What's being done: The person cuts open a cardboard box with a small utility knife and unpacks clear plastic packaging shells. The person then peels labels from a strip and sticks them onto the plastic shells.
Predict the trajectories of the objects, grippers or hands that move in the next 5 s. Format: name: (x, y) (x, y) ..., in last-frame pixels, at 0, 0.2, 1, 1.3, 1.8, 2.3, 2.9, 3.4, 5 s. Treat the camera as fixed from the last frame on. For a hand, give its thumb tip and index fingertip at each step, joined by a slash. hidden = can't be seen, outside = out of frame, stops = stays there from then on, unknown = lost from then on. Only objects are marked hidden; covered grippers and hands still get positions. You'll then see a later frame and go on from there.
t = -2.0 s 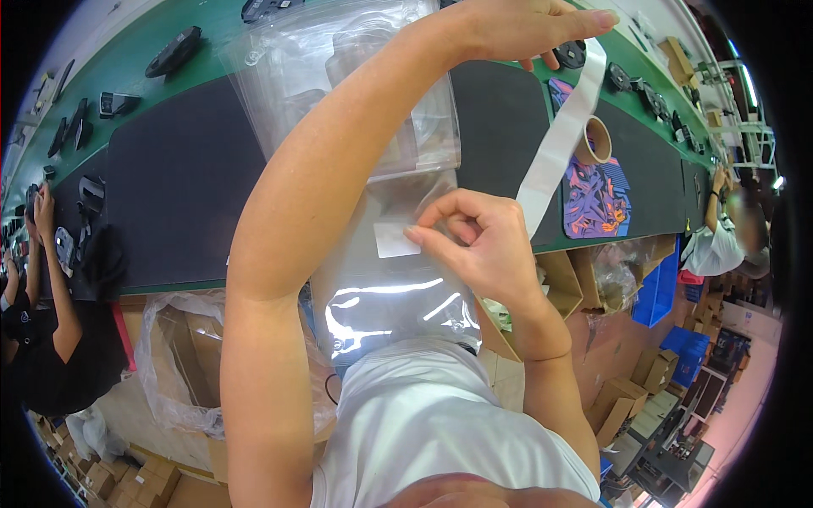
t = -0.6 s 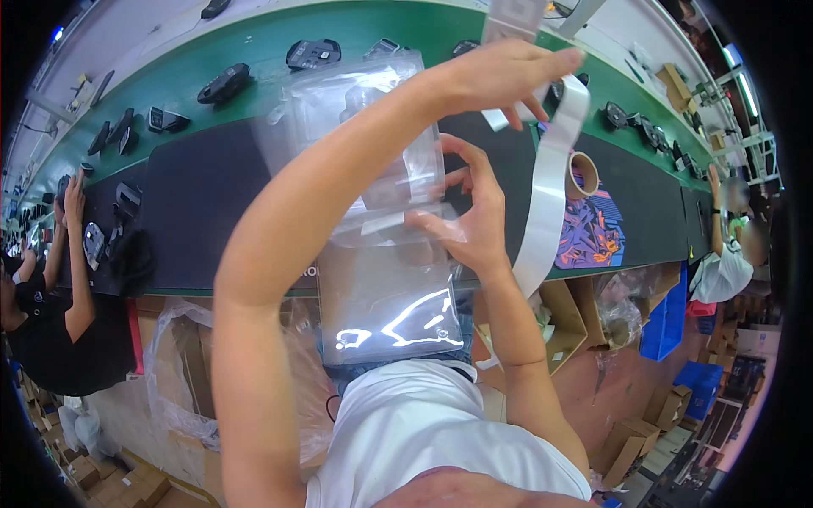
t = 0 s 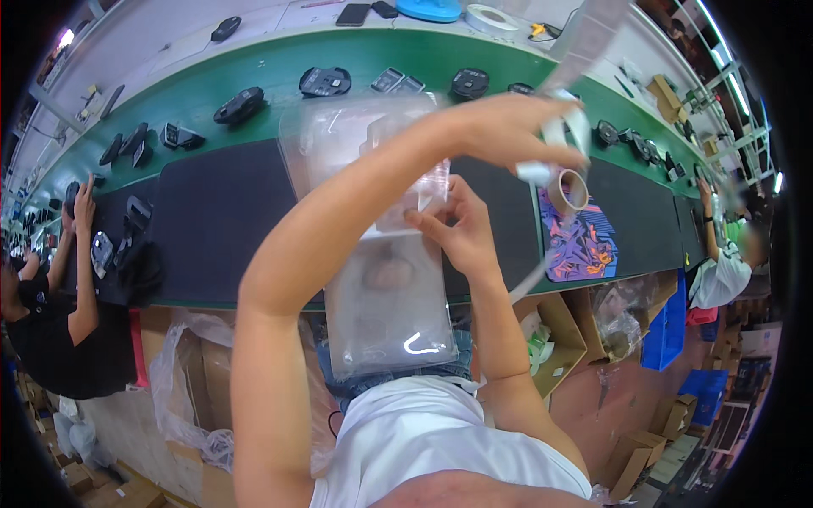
long white label strip: (569, 137) (546, 133) (607, 167) (567, 163) (525, 157) (478, 155) (490, 143) (519, 133) (552, 155)
clear plastic shell: (375, 171) (374, 161) (366, 156) (366, 156) (366, 156) (366, 156) (366, 156) (366, 156) hidden
clear plastic shell: (387, 302) (387, 302) (387, 302) (387, 302) (387, 302) (387, 302) (387, 302) (387, 302) (373, 155)
small white label: (396, 218) (401, 201) (539, 212) (539, 212) hidden hidden hidden hidden hidden
small white label: hidden hidden (626, 128) (587, 129) (464, 230) (377, 253) (390, 240) (414, 229) (444, 189)
left hand: (577, 164)/(565, 105) (556, 82)/(550, 70) (629, 140)/(606, 136) (591, 140)/(559, 137) (548, 84)/(530, 106) (485, 77)/(485, 108) (502, 90)/(495, 106) (524, 76)/(522, 91) (564, 83)/(562, 98)
right hand: (410, 214)/(421, 195) (429, 219)/(443, 192) (645, 140)/(641, 140) (608, 137)/(603, 141) (502, 223)/(509, 221) (394, 245)/(403, 241) (406, 229)/(415, 218) (445, 331)/(424, 250) (431, 206)/(471, 150)

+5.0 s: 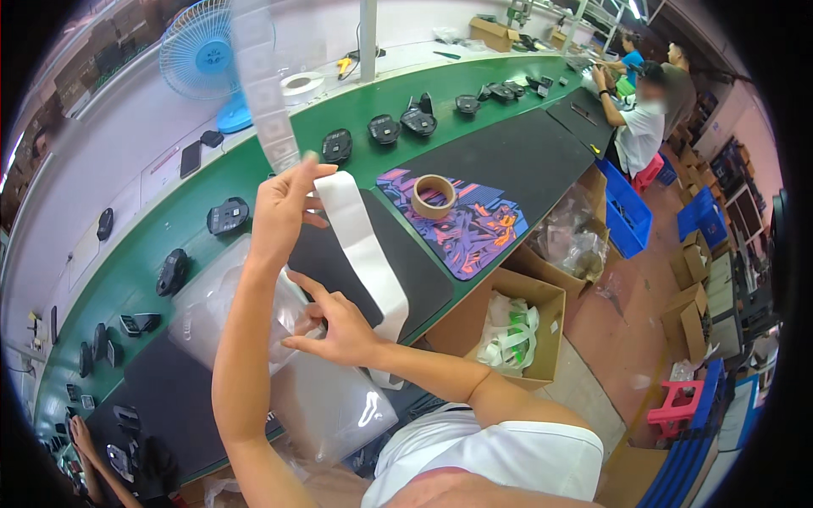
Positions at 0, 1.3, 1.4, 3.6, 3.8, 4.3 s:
long white label strip: (352, 229) (331, 270) (333, 272) (353, 376) (369, 372) (359, 310)
clear plastic shell: (248, 311) (227, 340) (227, 340) hidden hidden hidden
clear plastic shell: (330, 406) (330, 406) (330, 406) (283, 348) (281, 367) (269, 378)
left hand: (313, 162)/(331, 165) (299, 238)/(312, 219) (301, 238)/(314, 221) (441, 473)/(444, 429) (431, 456)/(444, 408) (413, 380)/(389, 297)
right hand: (291, 344)/(293, 276) (295, 377)/(304, 372) (295, 377)/(304, 372) (282, 373)/(267, 322) (281, 371)/(264, 327) (291, 365)/(280, 348)

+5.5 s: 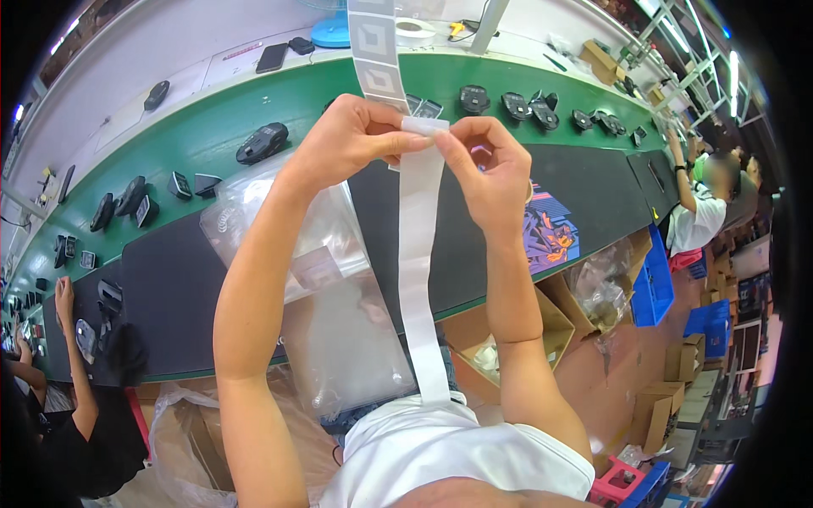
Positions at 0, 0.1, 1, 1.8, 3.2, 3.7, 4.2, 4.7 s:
long white label strip: (420, 184) (418, 189) (374, 215) (269, 216) (250, 500) (173, 188) (254, 374) (282, 422)
clear plastic shell: (346, 345) (346, 345) (346, 345) (346, 345) (265, 310) (209, 338) (182, 322) (182, 322)
small white label: (426, 127) (422, 130) (324, 319) (223, 348) hidden hidden (249, 372) (249, 372)
left hand: (420, 139)/(419, 132) (419, 141)/(409, 144) (325, 134)/(367, 122) (187, 142)/(240, 125) outside (338, 383)/(317, 302) (203, 378)/(190, 295) (225, 443)/(229, 374)
right hand: (436, 136)/(450, 130) (438, 136)/(447, 136) (337, 313)/(343, 306) (255, 378)/(226, 334) (294, 404)/(299, 368) (237, 436)/(239, 404) outside/(215, 487) (258, 461)/(281, 415)

